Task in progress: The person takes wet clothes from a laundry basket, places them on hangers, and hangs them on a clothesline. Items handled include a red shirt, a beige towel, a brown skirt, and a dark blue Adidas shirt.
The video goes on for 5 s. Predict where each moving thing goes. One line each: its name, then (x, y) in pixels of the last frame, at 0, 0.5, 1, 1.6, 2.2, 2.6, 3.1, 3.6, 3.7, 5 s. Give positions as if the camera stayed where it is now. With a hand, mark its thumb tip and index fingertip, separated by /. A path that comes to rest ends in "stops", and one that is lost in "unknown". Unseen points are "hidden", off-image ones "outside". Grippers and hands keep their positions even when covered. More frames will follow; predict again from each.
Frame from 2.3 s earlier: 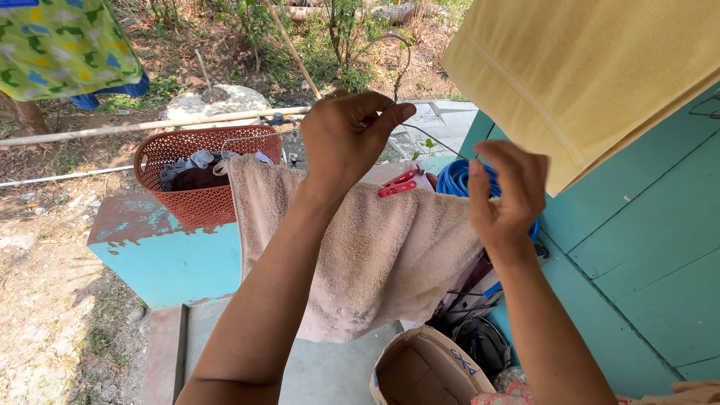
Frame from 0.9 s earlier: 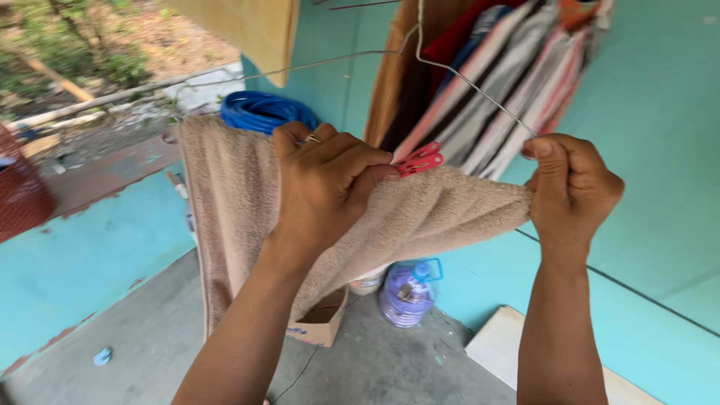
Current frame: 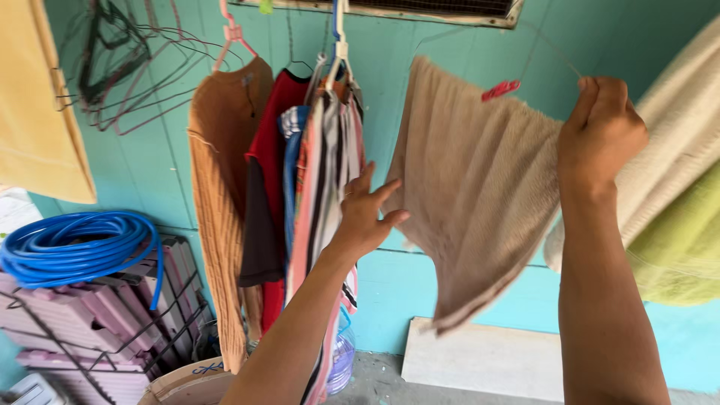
left hand: (406, 217)/(398, 183) (301, 281)/(302, 261) outside outside outside outside outside outside outside outside

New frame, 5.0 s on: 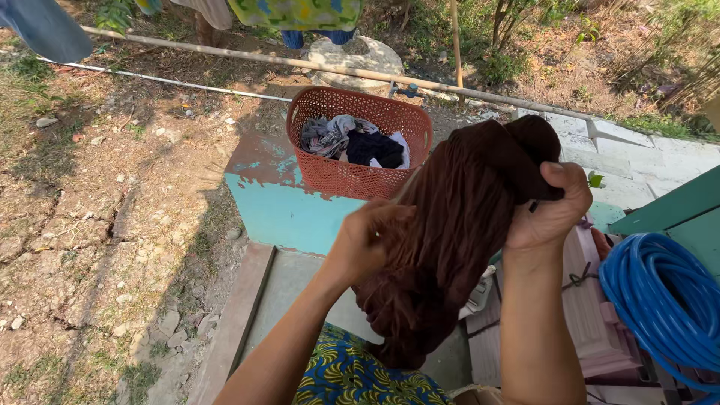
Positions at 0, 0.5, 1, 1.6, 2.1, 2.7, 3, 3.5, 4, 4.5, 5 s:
brown skirt: (450, 231) (514, 340) (454, 373) (465, 285) (434, 320) (456, 349) (521, 307) (485, 330) outside outside outside
left hand: (402, 228)/(415, 203) (469, 312)/(444, 315) (391, 253)/(377, 238) (365, 191)/(366, 201) (338, 213)/(345, 211) (397, 270)/(407, 228) (416, 129)/(424, 127) (388, 173)/(400, 172) (556, 266)/(586, 266) outside outside
right hand: (554, 166)/(526, 136) (589, 214)/(572, 204) (503, 293)/(488, 273) (609, 200)/(599, 180) (574, 301)/(551, 286) (538, 287)/(522, 244) outside (673, 294)/(634, 263) (683, 342)/(661, 312) outside outside

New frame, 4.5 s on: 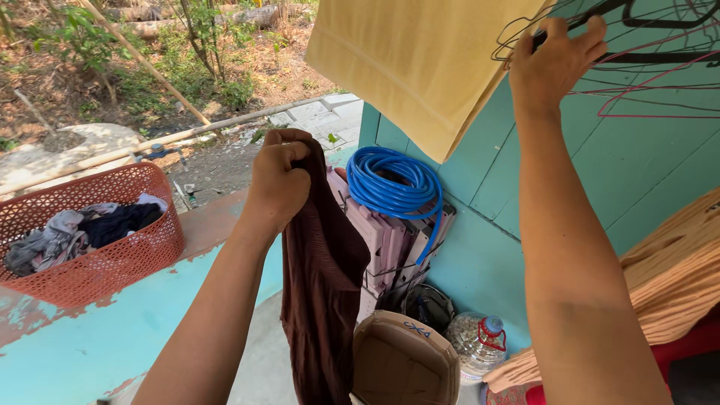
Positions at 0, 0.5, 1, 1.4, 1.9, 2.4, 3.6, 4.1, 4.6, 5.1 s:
brown skirt: (321, 281) (329, 275) (341, 263) (347, 260) (344, 285) (287, 314) (197, 310) (199, 318) (182, 347) (173, 358)
black plastic hanger: (641, 28) (659, 35) (649, 35) (674, 23) (585, 33) (448, 172) (152, 210) (138, 226) (131, 258) (125, 241)
left hand: (295, 176)/(312, 158) (316, 179)/(333, 160) (334, 189)/(350, 174) (337, 185)/(354, 170) (338, 190)/(351, 179) (255, 215)/(265, 206) (75, 273)/(55, 283) (84, 284)/(46, 279) (43, 299)/(19, 313) (47, 302)/(13, 297)
right hand: (532, 42)/(546, 24) (562, 50)/(599, 45) (554, 6)/(551, 50) (543, 60)/(551, 78) (481, 138)/(502, 121) (387, 213)/(386, 201) (241, 198)/(230, 195) (234, 197)/(220, 197) (268, 206)/(259, 198) (233, 213)/(227, 198)

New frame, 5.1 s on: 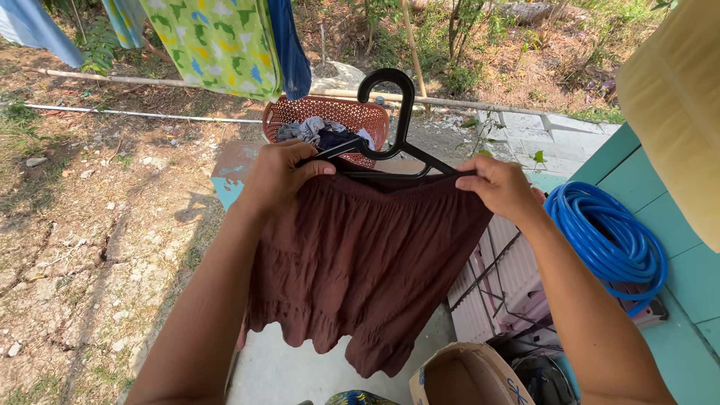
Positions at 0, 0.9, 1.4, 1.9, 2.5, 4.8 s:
brown skirt: (360, 259) (382, 224) (378, 350) outside hidden outside
black plastic hanger: (385, 158) (376, 266) (427, 164) (502, 358) hidden hidden
left hand: (332, 169)/(318, 155) (321, 260)/(335, 257) (350, 181)/(349, 161) (409, 306)/(386, 299) unknown
right hand: (458, 182)/(460, 168) (431, 291)/(427, 272) (506, 194)/(515, 175) outside unknown

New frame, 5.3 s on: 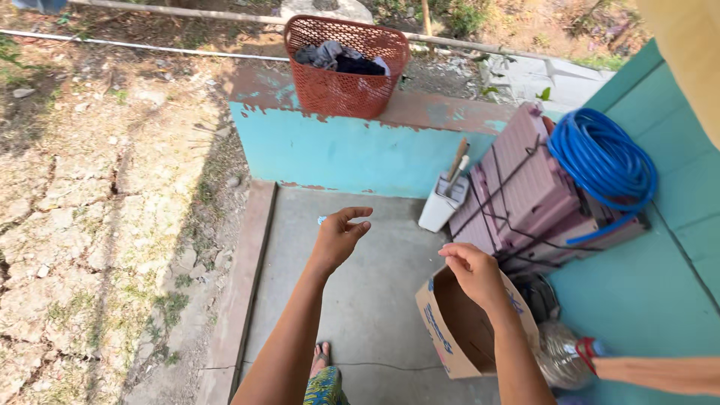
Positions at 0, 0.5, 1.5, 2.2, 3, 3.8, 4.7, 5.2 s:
dark blue Adidas shirt: (360, 65) (360, 65) (360, 65) (368, 60) outside outside (435, 136) (417, 175)
left hand: (369, 224)/(370, 210) (327, 141)/(328, 136) (340, 69)/(332, 67) (365, 58)/(360, 61) outside/(375, 2) outside (385, 122)/(392, 125) (396, 162)/(378, 169)
right hand: (450, 257)/(444, 252) (400, 155)/(396, 153) (382, 66)/(378, 66) (371, 55)/(371, 57) outside outside (428, 98)/(426, 97) (491, 110)/(487, 109)

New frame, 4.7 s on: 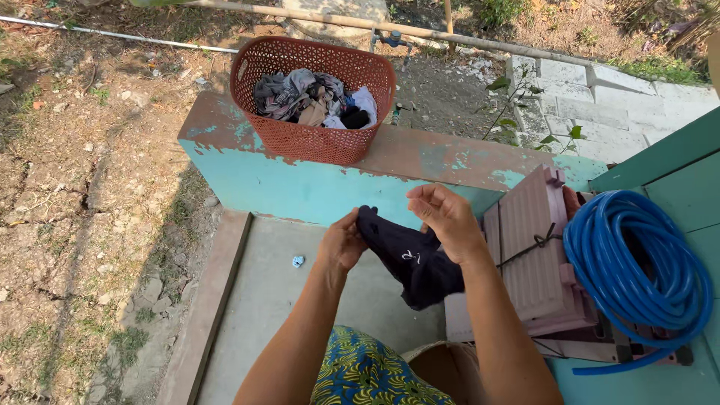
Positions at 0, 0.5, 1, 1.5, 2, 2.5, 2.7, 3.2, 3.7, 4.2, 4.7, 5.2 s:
dark blue Adidas shirt: (414, 259) (383, 305) (363, 245) (369, 272) (467, 97) (375, 268) (406, 288) (529, 302) outside outside outside outside
left hand: (356, 207)/(367, 208) (360, 277)/(337, 277) (301, 191)/(320, 205) (312, 209)/(305, 203) (373, 250)/(380, 245) (339, 153)/(350, 148) (372, 160)/(381, 145) (567, 238)/(587, 209) outside outside outside (710, 400)/outside
right hand: (409, 213)/(408, 202) (500, 217)/(494, 214) (454, 222)/(451, 224) (449, 238)/(446, 236) (489, 219)/(493, 205) (510, 236)/(508, 220) (548, 257)/(550, 242) (672, 354)/(671, 339) unknown

